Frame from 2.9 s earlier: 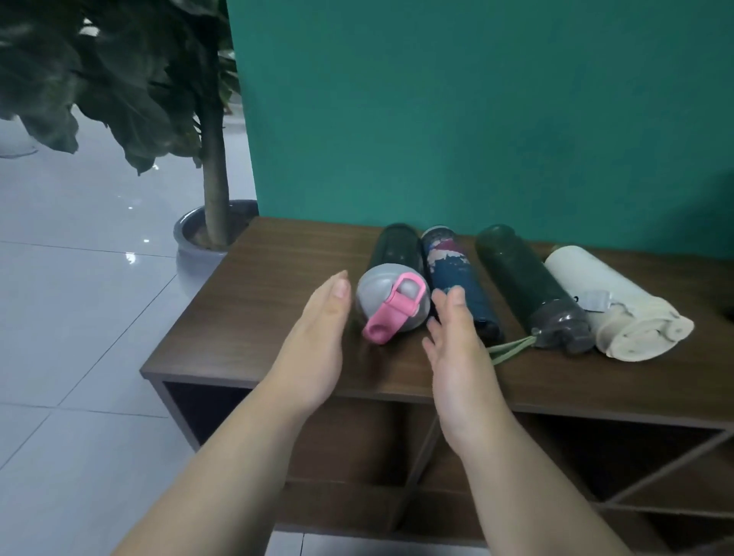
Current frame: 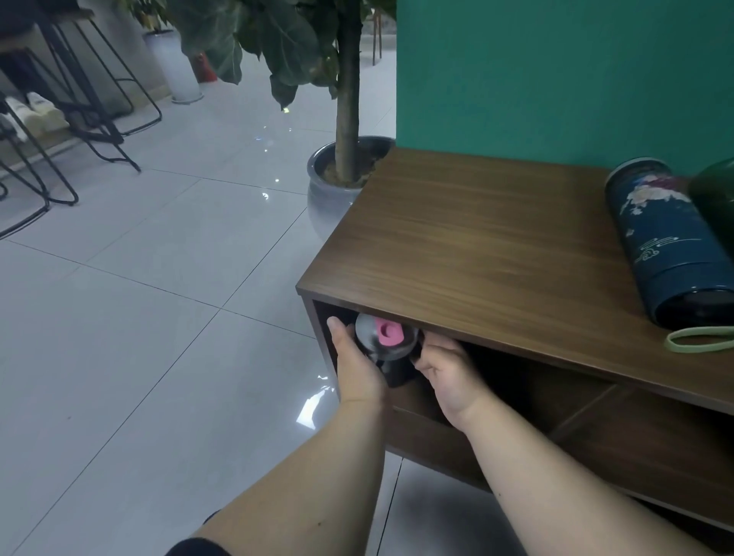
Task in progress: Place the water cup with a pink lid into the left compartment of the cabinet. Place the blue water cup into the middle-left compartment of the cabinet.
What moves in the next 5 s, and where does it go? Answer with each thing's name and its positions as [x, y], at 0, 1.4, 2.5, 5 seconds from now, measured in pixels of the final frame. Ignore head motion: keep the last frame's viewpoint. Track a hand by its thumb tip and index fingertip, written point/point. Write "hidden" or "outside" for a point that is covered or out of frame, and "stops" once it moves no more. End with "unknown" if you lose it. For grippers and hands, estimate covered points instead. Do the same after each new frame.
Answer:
blue patterned flask: [669, 241] [669, 241] [710, 234] [493, 382]
left hand: [336, 311]/[384, 318] [543, 459]/[545, 399] outside/[687, 216] unknown
right hand: [413, 368]/[407, 365] [642, 468]/[641, 388] outside [511, 413]/[493, 347]

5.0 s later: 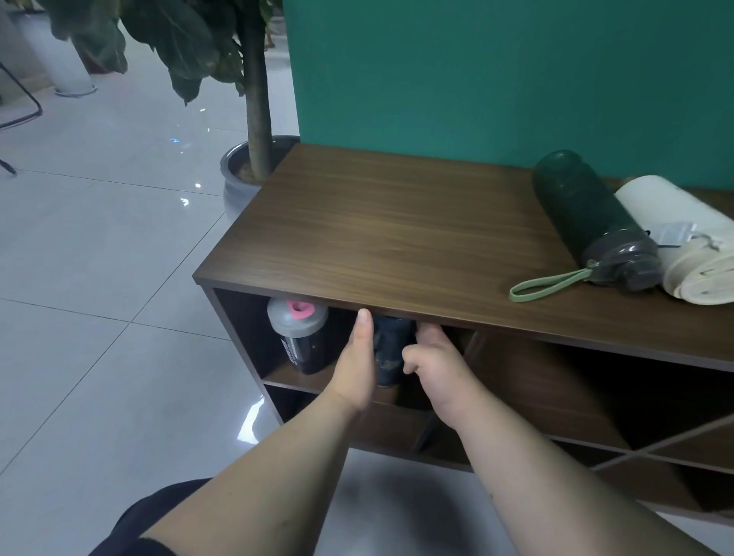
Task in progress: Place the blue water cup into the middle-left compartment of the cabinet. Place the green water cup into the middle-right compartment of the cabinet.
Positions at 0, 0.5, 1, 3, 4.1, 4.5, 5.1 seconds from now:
green bottle with strap: [593, 220] [593, 220] [593, 220] [662, 481] [520, 363] [515, 369] [515, 367]
right hand: [403, 369]/[392, 318] [420, 389]/[411, 340] [661, 308]/[670, 261] outside [546, 382]/[528, 358] [540, 386]/[529, 350] [587, 407]/[583, 351]

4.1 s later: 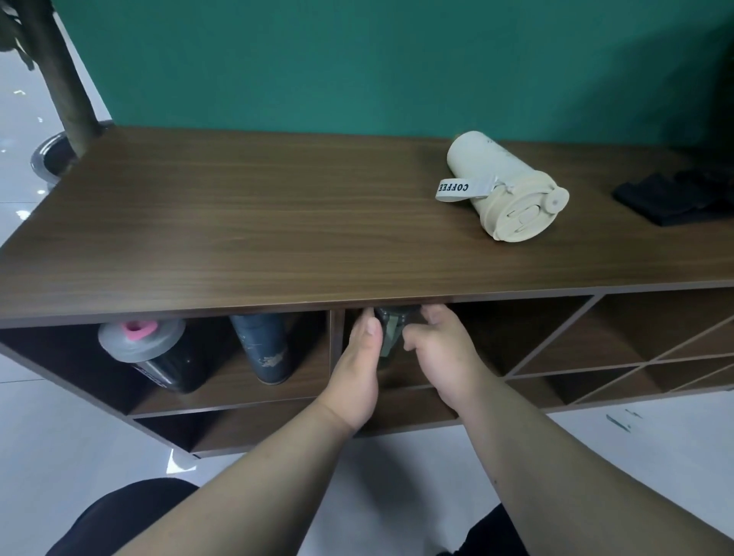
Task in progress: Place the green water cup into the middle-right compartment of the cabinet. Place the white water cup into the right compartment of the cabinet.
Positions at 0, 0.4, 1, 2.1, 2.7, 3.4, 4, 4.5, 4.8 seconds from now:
white coffee tumbler: [503, 187] [503, 187] [503, 187] [503, 174] [577, 206] [484, 397] [460, 335] [453, 333] [454, 331]
left hand: [383, 314]/[394, 294] [362, 308]/[391, 302] [390, 352]/[383, 329] [412, 172]/[428, 175] [435, 179]/[465, 182] [385, 369]/[443, 388] [405, 332]/[441, 345] [421, 331]/[434, 340] [430, 336]/[438, 337]
right hand: [406, 343]/[393, 323] [401, 349]/[394, 315] [439, 358]/[436, 306] [476, 205]/[552, 162] [590, 240]/[686, 139] [501, 403]/[520, 326] [458, 334]/[474, 310] [457, 321]/[467, 310] [455, 318]/[466, 310]

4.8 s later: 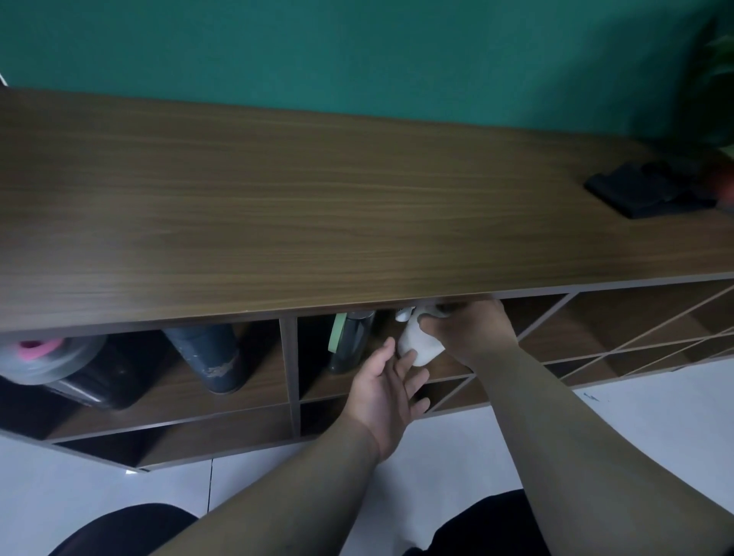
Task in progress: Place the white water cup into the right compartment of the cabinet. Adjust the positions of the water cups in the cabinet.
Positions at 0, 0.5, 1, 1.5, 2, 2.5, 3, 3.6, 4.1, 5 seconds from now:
white coffee tumbler: [422, 335] [427, 334] [447, 333] [446, 331] [441, 330] [442, 323] stops
left hand: [396, 338]/[406, 337] [401, 346]/[406, 337] [422, 370]/[414, 336] [441, 346]/[442, 306] [458, 356]/[447, 311] [457, 375]/[461, 308] [467, 384]/[466, 312] [379, 407]/[325, 347] [358, 375]/[361, 318] [371, 395]/[348, 307]
right hand: [423, 318]/[435, 309] [422, 338]/[450, 297] [489, 348]/[514, 326] [467, 346]/[480, 317] [461, 348]/[449, 302] [470, 348]/[451, 290] [466, 347]/[468, 286] [397, 377]/[395, 326] [362, 350]/[353, 310] [367, 343]/[355, 314]

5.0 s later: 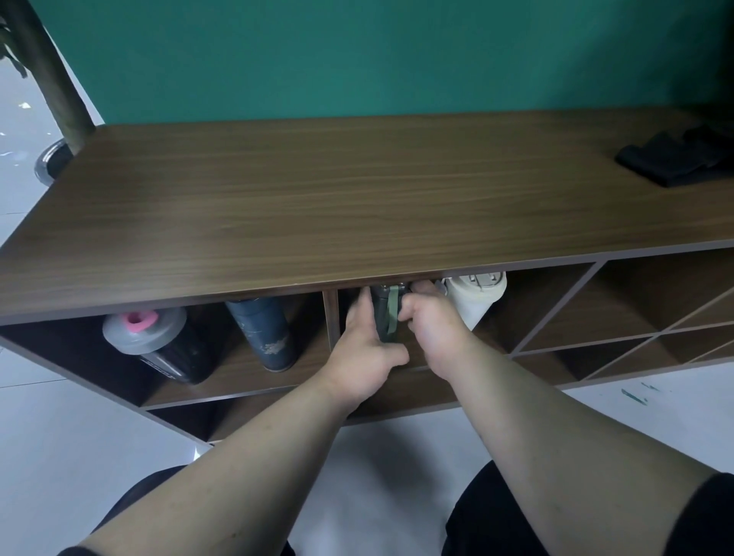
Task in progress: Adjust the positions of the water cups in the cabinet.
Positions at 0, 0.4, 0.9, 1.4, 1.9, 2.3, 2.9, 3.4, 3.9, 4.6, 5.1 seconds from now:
left hand: [405, 358]/[382, 287] [403, 363]/[381, 289] [405, 364]/[379, 288] [408, 372]/[378, 293] [218, 430]/[229, 355] [148, 394]/[125, 358] [140, 391]/[132, 331] [135, 390]/[122, 318] [141, 388]/[122, 318] [157, 418]/[175, 374] [247, 355]/[233, 301]
right hand: [400, 316]/[388, 291] [396, 322]/[381, 293] [399, 323]/[382, 294] [399, 327]/[388, 293] [290, 419]/[282, 370] [152, 379]/[188, 316] [137, 373]/[130, 334] [134, 384]/[136, 316] [129, 391]/[155, 304] [237, 415]/[249, 361] [250, 363]/[275, 301]

